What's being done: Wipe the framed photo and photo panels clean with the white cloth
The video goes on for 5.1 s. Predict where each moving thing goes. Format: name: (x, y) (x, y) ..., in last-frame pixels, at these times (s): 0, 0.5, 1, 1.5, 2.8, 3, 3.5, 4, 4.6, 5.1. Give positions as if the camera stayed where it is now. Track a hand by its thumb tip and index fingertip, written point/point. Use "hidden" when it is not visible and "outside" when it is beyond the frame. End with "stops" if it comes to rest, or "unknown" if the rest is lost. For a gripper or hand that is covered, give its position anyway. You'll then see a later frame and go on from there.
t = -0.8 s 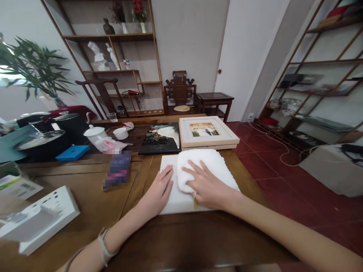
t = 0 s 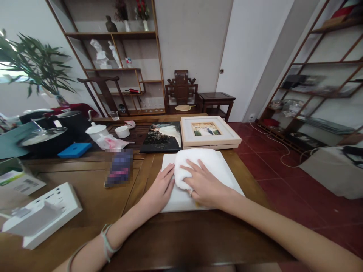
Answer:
white fluffy cloth: (199, 168) (209, 193) (191, 197) (206, 164) (255, 209) (243, 192) (228, 168) (228, 168) (251, 205) (222, 167)
left hand: (174, 180)/(179, 169) (174, 178)/(179, 168) (166, 168)/(171, 160) (177, 181)/(181, 176) (178, 183)/(179, 171) stops
right hand: (191, 190)/(183, 186) (198, 231)/(192, 221) (181, 237)/(176, 230) (206, 178)/(195, 178) (270, 242)/(250, 246) (262, 221)/(242, 224) (233, 189)/(223, 190) (233, 186)/(223, 186) (263, 235)/(229, 222) (212, 181)/(205, 180)

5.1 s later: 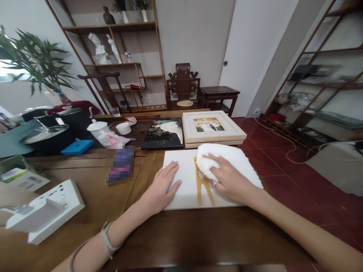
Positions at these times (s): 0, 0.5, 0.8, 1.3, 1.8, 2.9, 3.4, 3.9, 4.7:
white fluffy cloth: (226, 164) (228, 190) (212, 165) (214, 198) (207, 178) (208, 201) (187, 156) (225, 158) (238, 171)
left hand: (179, 182)/(182, 166) (177, 178)/(181, 166) (174, 177)/(179, 165) (172, 177)/(179, 165) (173, 177)/(179, 165) (172, 169)/(177, 163) (175, 175)/(183, 171) stops
right hand: (215, 179)/(207, 177) (220, 221)/(214, 219) (207, 185)/(196, 181) (212, 242)/(202, 232) (200, 207)/(192, 204) (212, 239)/(201, 239) (184, 171)/(177, 170) (223, 160)/(217, 161) (246, 193)/(234, 197)

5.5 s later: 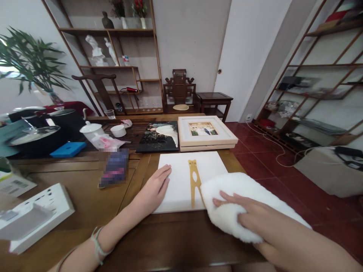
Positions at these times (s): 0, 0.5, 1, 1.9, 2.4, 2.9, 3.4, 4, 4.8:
white fluffy cloth: (244, 202) (217, 157) (235, 193) (222, 187) (210, 182) (204, 170) (210, 211) (195, 181) (186, 162)
left hand: (169, 179)/(173, 170) (169, 179)/(173, 170) (169, 179)/(174, 170) (169, 179)/(174, 170) (168, 179)/(175, 170) (168, 179)/(174, 170) (168, 179)/(175, 170) (164, 173)/(168, 161) (171, 181)/(178, 176)
right hand: (264, 236)/(237, 237) (221, 169)/(216, 171) (252, 218)/(238, 217) (233, 215)/(212, 214) (203, 207)/(192, 204) (202, 191)/(189, 188) (193, 253)/(193, 250) (186, 211)/(179, 212) (180, 171)/(173, 172)

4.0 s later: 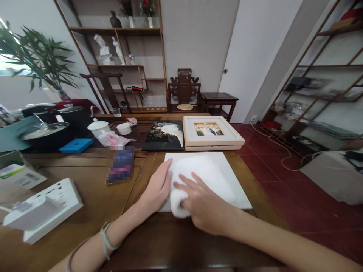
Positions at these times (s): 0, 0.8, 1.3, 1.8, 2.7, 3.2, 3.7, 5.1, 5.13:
white fluffy cloth: (201, 181) (192, 161) (210, 160) (230, 168) (236, 176) (232, 174) (238, 187) (210, 164) (209, 164)
left hand: (171, 172)/(174, 160) (177, 180)/(184, 175) (177, 181)/(181, 173) stops
right hand: (192, 210)/(185, 211) (186, 171)/(179, 172) (211, 162)/(205, 161) (242, 189)/(230, 192) (252, 202)/(234, 204) (244, 195)/(231, 198) (261, 212)/(243, 212) (198, 180)/(195, 178) (198, 181)/(194, 178)

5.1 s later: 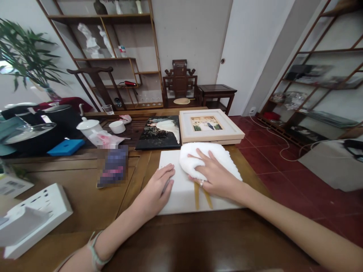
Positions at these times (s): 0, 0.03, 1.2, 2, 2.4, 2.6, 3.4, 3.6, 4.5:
white fluffy cloth: (207, 162) (207, 161) (213, 189) (188, 176) (205, 195) (201, 174) (218, 157) (229, 161) (232, 168)
left hand: (173, 181)/(177, 172) (173, 181)/(177, 173) (172, 181)/(177, 173) (159, 167)/(167, 157) (170, 176)/(176, 168) (172, 180)/(179, 170) stops
right hand: (195, 179)/(192, 177) (195, 180)/(191, 177) (200, 222)/(192, 221) (174, 205)/(171, 203) (198, 227)/(189, 221) (203, 199)/(189, 190) (220, 161)/(218, 163) (239, 177)/(231, 178) (242, 191)/(227, 193)

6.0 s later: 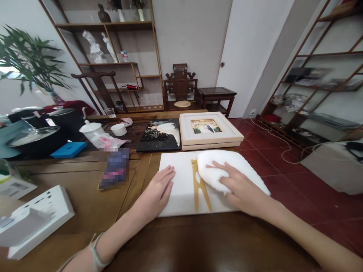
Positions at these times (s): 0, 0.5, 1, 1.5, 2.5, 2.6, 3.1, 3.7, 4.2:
white fluffy cloth: (228, 170) (215, 195) (209, 161) (214, 196) (203, 180) (201, 170) (202, 202) (180, 159) (218, 160)
right hand: (232, 193)/(217, 191) (209, 233)/(204, 232) (191, 172)/(188, 168) (203, 242)/(200, 229) (185, 205)/(186, 201) (179, 191)/(182, 185) (193, 250)/(185, 236) (176, 172)/(168, 173) (219, 165)/(211, 166)

